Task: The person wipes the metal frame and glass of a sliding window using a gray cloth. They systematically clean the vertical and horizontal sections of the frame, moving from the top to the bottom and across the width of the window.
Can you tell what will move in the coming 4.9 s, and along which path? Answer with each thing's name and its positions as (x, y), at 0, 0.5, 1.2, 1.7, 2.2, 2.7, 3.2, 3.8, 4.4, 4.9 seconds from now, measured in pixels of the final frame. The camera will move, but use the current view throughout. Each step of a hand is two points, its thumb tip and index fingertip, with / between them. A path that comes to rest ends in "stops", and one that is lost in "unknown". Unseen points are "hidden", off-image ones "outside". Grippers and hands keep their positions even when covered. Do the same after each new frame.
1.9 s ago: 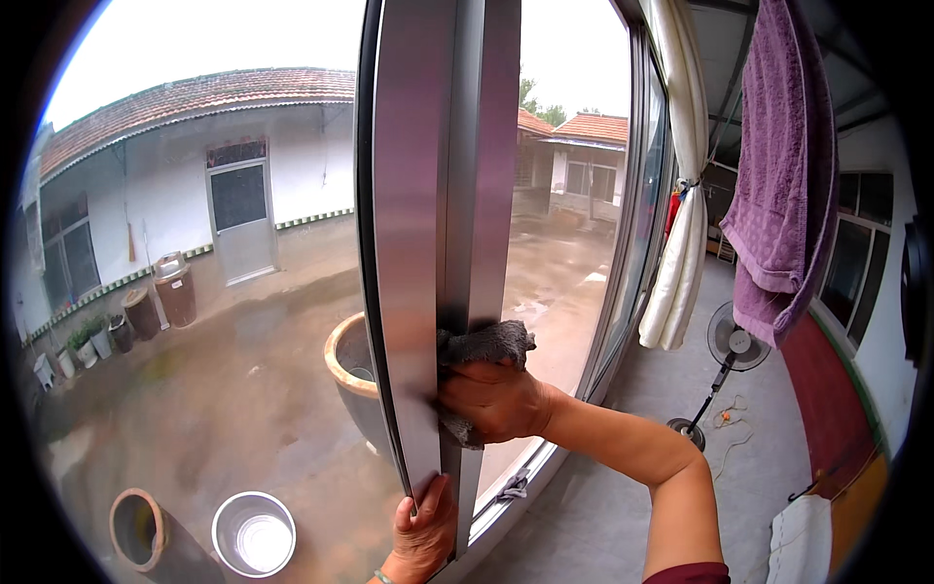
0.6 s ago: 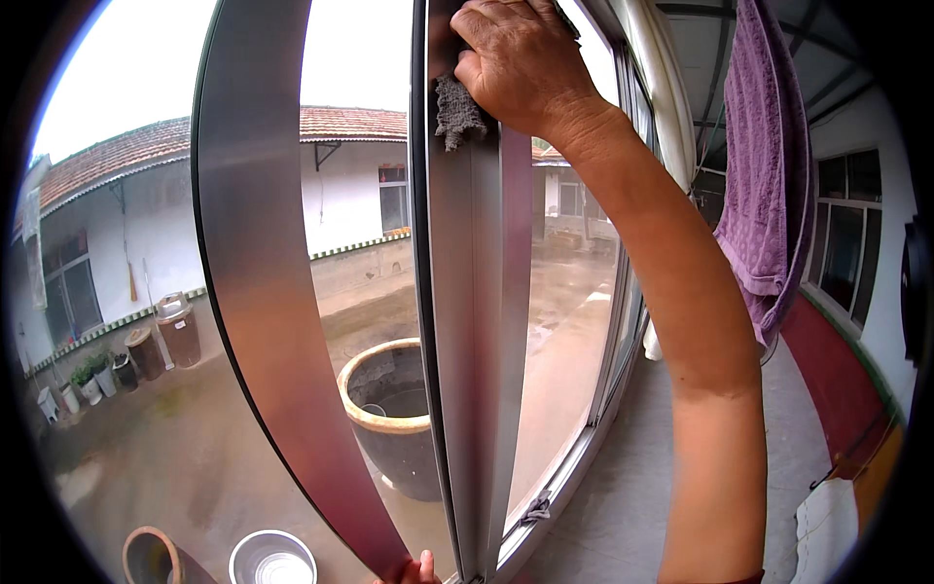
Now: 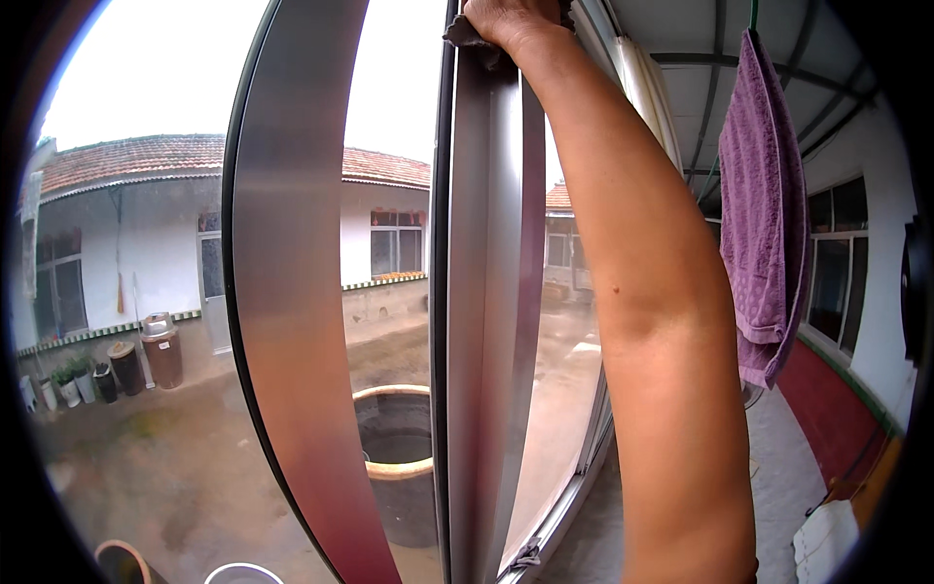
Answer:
gray cleaning cloth: (474, 39) (475, 146) (471, 463) (501, 519) outside (485, 550) (480, 427) (478, 183) (465, 26) (441, 68)
metal-framed sliding glass window panel: (289, 292) (243, 363) (201, 475) (196, 491) (198, 484) (251, 453) (250, 360) (264, 289) (225, 258) (120, 300)
right hand: outside (482, 70)/(491, 50) (472, 384)/(485, 345) (463, 559)/(464, 532) outside (482, 570)/(475, 561) (488, 421)/(476, 409) (507, 134)/(475, 97) (491, 19)/(521, 1) (464, 70)/(515, 30)

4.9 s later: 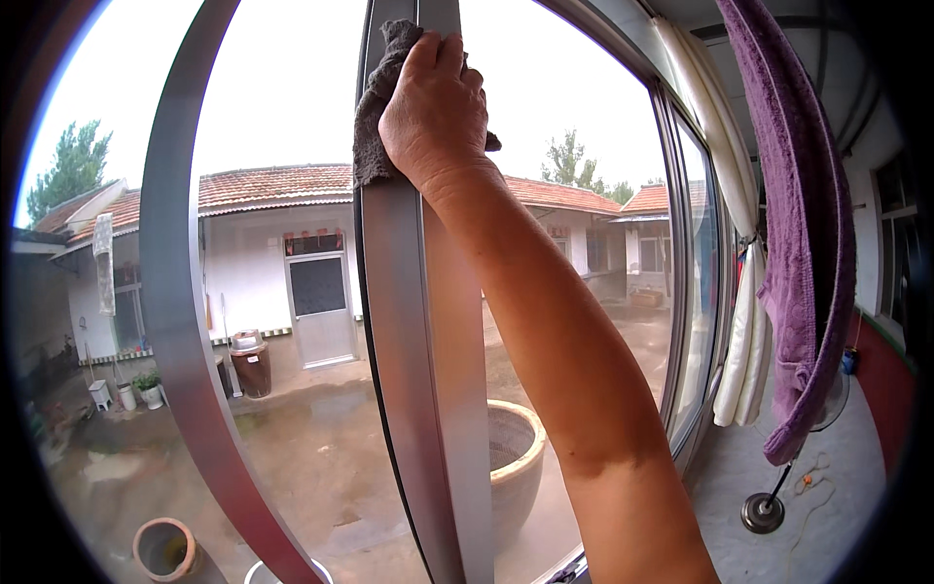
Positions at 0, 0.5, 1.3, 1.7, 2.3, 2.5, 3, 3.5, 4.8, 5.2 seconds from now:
gray cleaning cloth: (381, 102) (394, 107) (445, 240) (435, 330) (465, 490) (471, 562) outside (468, 547) (496, 343) (356, 299)
metal-framed sliding glass window panel: (178, 321) (207, 324) (290, 384) (301, 416) (307, 459) (287, 454) (264, 462) (231, 433) (214, 344) (265, 334)
right hand: (405, 96)/(444, 40) (420, 95)/(451, 43) (464, 191)/(485, 135) (465, 295)/(493, 229) (478, 495)/(502, 467) (478, 557)/(503, 541) outside (456, 539)/(515, 520) (406, 309)/(403, 282) (388, 270)/(359, 214)

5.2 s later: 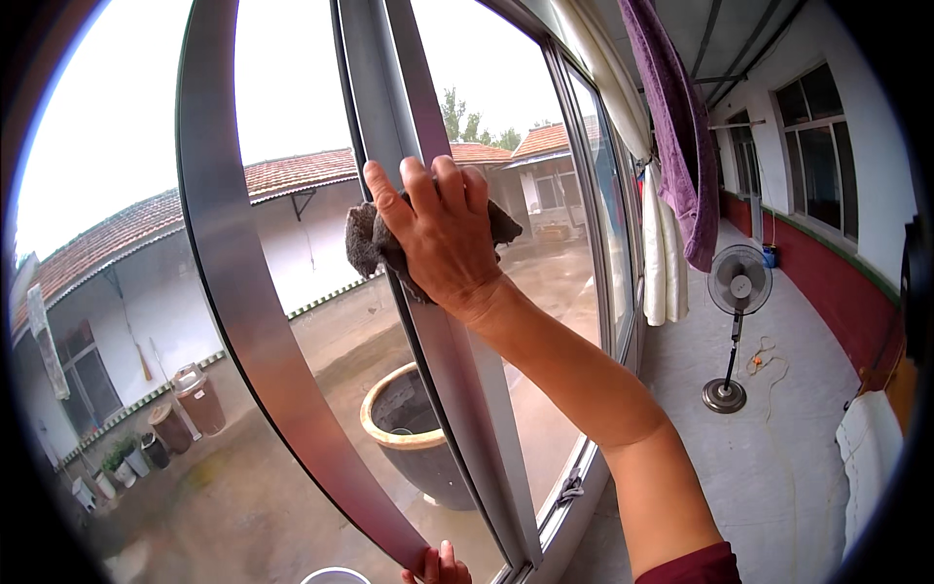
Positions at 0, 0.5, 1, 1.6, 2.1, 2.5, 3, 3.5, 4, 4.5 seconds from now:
gray cleaning cloth: (376, 238) (470, 323) (425, 116) (452, 219) (477, 312) (493, 369) (508, 518) (526, 550) (556, 515) (526, 516)
metal-framed sliding glass window panel: (248, 328) (300, 336) (299, 343) (222, 421) (246, 454) (262, 456) (341, 493) (328, 491) (328, 488) (326, 502)
left hand: (459, 565)/(450, 560) (462, 570)/(458, 564) (466, 578)/(464, 575) (464, 577)/(463, 581) (463, 568)/(464, 573) (465, 574)/(461, 583) (433, 518)/(415, 509) (416, 519)/(405, 512) (407, 517)/(403, 512) (397, 528)/(399, 525)
right hand: (395, 211)/(375, 168) (444, 310)/(479, 249) (398, 125)/(415, 90) (392, 44)/(418, 25) (433, 192)/(453, 157) (466, 350)/(496, 302) (488, 496)/(507, 470) (511, 538)/(527, 516) (553, 505)/(550, 502) (508, 522)/(503, 500)

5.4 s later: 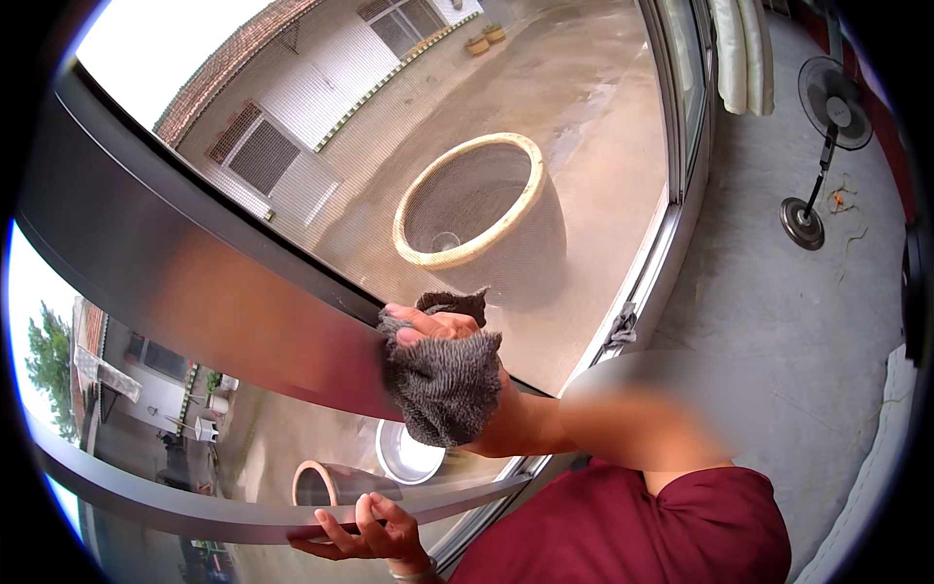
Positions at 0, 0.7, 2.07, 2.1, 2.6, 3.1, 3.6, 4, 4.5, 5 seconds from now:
gray cleaning cloth: (441, 375) (445, 376) (256, 272) (245, 266) (84, 131) hidden hidden hidden (381, 354) (497, 394)
metal-framed sliding glass window panel: (204, 514) (174, 519) (99, 497) (100, 498) (86, 474) (102, 457) (116, 460) (116, 485) (155, 524) (189, 526)
left hand: (364, 503)/(364, 505) (359, 508)/(360, 505) (369, 507)/(368, 507) (369, 507)/(368, 507) (386, 492)/(379, 495) (400, 491)/(387, 493) (406, 486)/(395, 488) (376, 505)/(373, 504) (347, 517)/(346, 512) (335, 521)/(336, 516)
right hand: (413, 407)/(387, 358) (428, 414)/(401, 364) (309, 373)/(256, 239) (298, 371)/(245, 226) (95, 239)/(93, 59) unknown

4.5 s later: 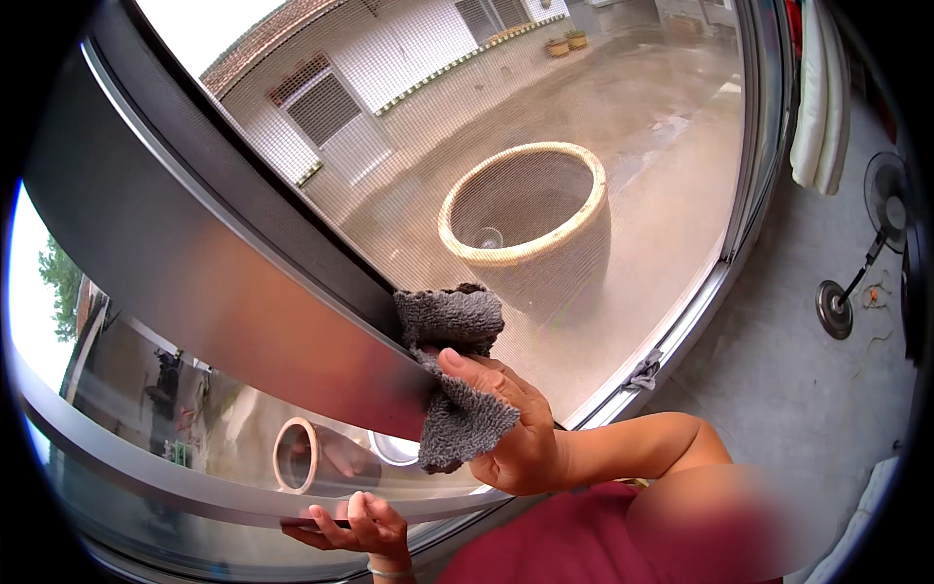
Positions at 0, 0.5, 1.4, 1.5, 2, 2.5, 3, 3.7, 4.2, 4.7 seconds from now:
gray cleaning cloth: (455, 380) (530, 421) (556, 425) (534, 427) (545, 430) (569, 443) (576, 442) (555, 444) (548, 439) (562, 446)
metal-framed sliding glass window panel: (153, 479) (194, 491) (235, 519) (241, 515) (276, 515) (281, 521) (295, 518) (265, 515) (265, 522) (282, 528)
left hand: (355, 504)/(355, 500) (342, 506)/(345, 502) (325, 502)/(321, 500) (329, 500)/(323, 498) (318, 499)/(308, 498) (328, 504)/(320, 501) (331, 501)/(322, 498) (328, 501)/(320, 497) (328, 503)/(322, 500) (333, 506)/(331, 502)
right hand: (448, 420)/(445, 363) (528, 459)/(517, 419) (550, 445)/(537, 438) (533, 458)/(508, 433) (542, 458)/(528, 433) (568, 450)/(562, 443) (588, 442)/(590, 428) (560, 447)/(555, 449) (557, 448)/(550, 441) (570, 446)/(566, 439)

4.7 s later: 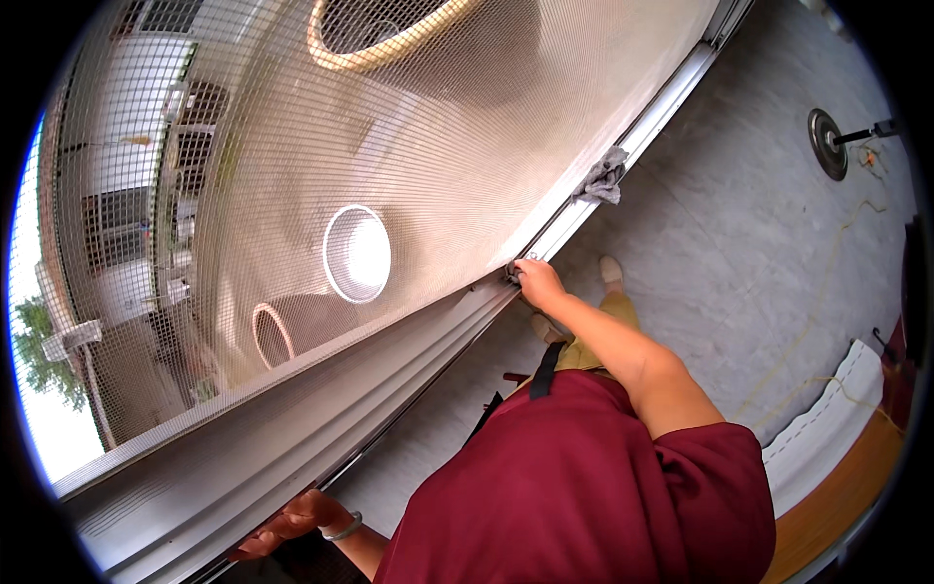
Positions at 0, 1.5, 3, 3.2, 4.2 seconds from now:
gray cleaning cloth: (512, 273) (308, 435) (206, 522) hidden (195, 500)
metal-framed sliding glass window panel: (241, 552) (188, 553) (149, 551) (136, 552) (118, 529)
left hand: (264, 499)/(260, 497) (267, 488)/(266, 486) (298, 478)/(292, 476) (299, 474)/(292, 474) (296, 459)/(289, 461)
right hand: (522, 273)/(515, 263) (339, 463)/(306, 438) (274, 544)/(183, 550) unknown

